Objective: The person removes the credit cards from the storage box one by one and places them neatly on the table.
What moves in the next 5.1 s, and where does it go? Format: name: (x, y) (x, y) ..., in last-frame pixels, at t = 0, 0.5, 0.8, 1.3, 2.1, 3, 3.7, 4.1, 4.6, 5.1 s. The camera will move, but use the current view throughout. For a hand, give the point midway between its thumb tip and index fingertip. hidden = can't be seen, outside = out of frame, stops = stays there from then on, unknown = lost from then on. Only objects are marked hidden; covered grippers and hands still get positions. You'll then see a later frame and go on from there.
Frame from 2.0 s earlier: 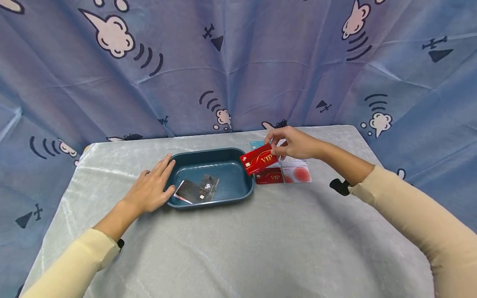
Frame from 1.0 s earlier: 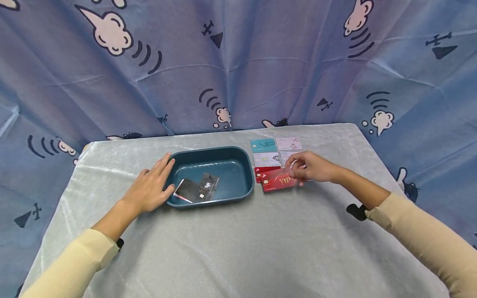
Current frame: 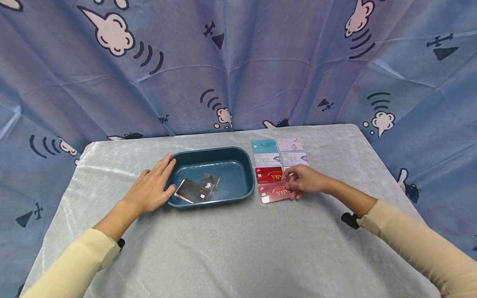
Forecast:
red VIP card: (275, 193) (274, 195) (264, 197) stops
right hand: (292, 186) (292, 187) (292, 173) (272, 149) (237, 160) (217, 170) (204, 176) (198, 175) (193, 174) (193, 174)

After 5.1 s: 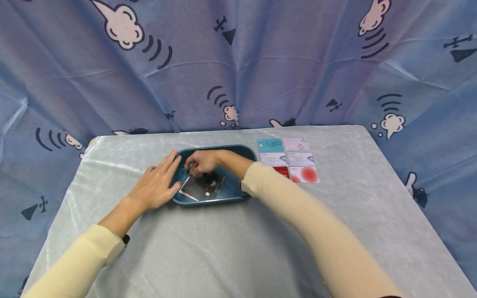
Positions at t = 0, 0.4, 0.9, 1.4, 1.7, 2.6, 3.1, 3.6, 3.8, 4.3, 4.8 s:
plain black card: (197, 189) (198, 189) (198, 189) (211, 189) (218, 188) (236, 186) (238, 185) (239, 184) (239, 184) (237, 182) (234, 177)
right hand: (199, 172) (199, 173) (197, 176) (204, 176) (210, 175) (225, 174) (232, 173) (239, 174) (241, 175) (242, 170) (241, 166)

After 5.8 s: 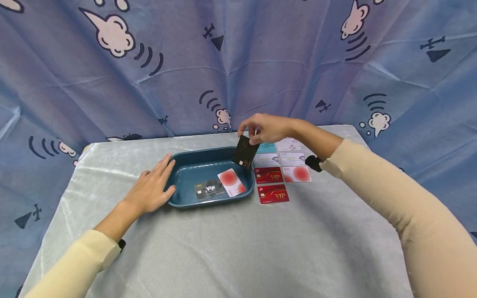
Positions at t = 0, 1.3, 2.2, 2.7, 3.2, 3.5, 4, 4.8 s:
plain black card: (245, 151) (294, 161) (303, 187) (304, 189) (304, 189) (299, 192) stops
right hand: (252, 141) (312, 154) (320, 180) (320, 185) (318, 184) (315, 170) (282, 145) (241, 153)

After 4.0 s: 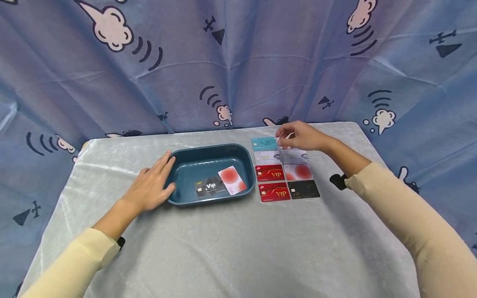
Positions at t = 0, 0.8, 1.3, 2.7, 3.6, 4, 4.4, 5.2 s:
white card with red circle: (233, 180) (233, 180) (233, 180) (233, 183) (234, 182) (235, 183) (242, 181) (250, 174)
right hand: (284, 142) (242, 150) (235, 161) (231, 170) (234, 170) (236, 173) (245, 172) (261, 163)

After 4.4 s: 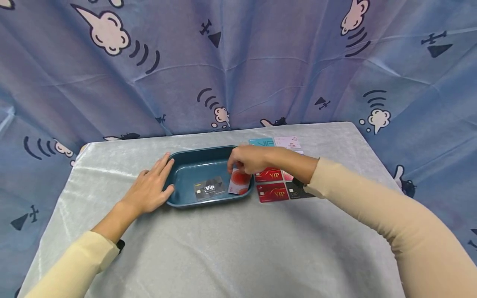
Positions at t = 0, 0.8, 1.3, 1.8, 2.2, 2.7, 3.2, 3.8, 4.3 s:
white card with red circle: (240, 181) (248, 175) (256, 175) (270, 188) (276, 203) (278, 210) stops
right hand: (243, 172) (258, 163) (271, 167) (286, 181) (291, 196) (294, 204) (295, 207) (279, 174) (241, 153)

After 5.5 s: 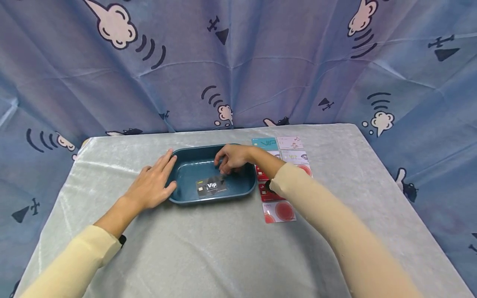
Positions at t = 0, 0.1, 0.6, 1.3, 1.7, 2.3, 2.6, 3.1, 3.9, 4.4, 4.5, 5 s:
dark gray card with white Vip lettering: (212, 185) (212, 185) (211, 186) (209, 193) (210, 192) (209, 191) (209, 190) (215, 182) (238, 169) (270, 178) (275, 181) (300, 195)
right hand: (227, 170) (226, 171) (222, 174) (217, 183) (218, 183) (221, 181) (224, 181) (229, 173) (252, 159) (284, 169) (289, 172) (313, 186)

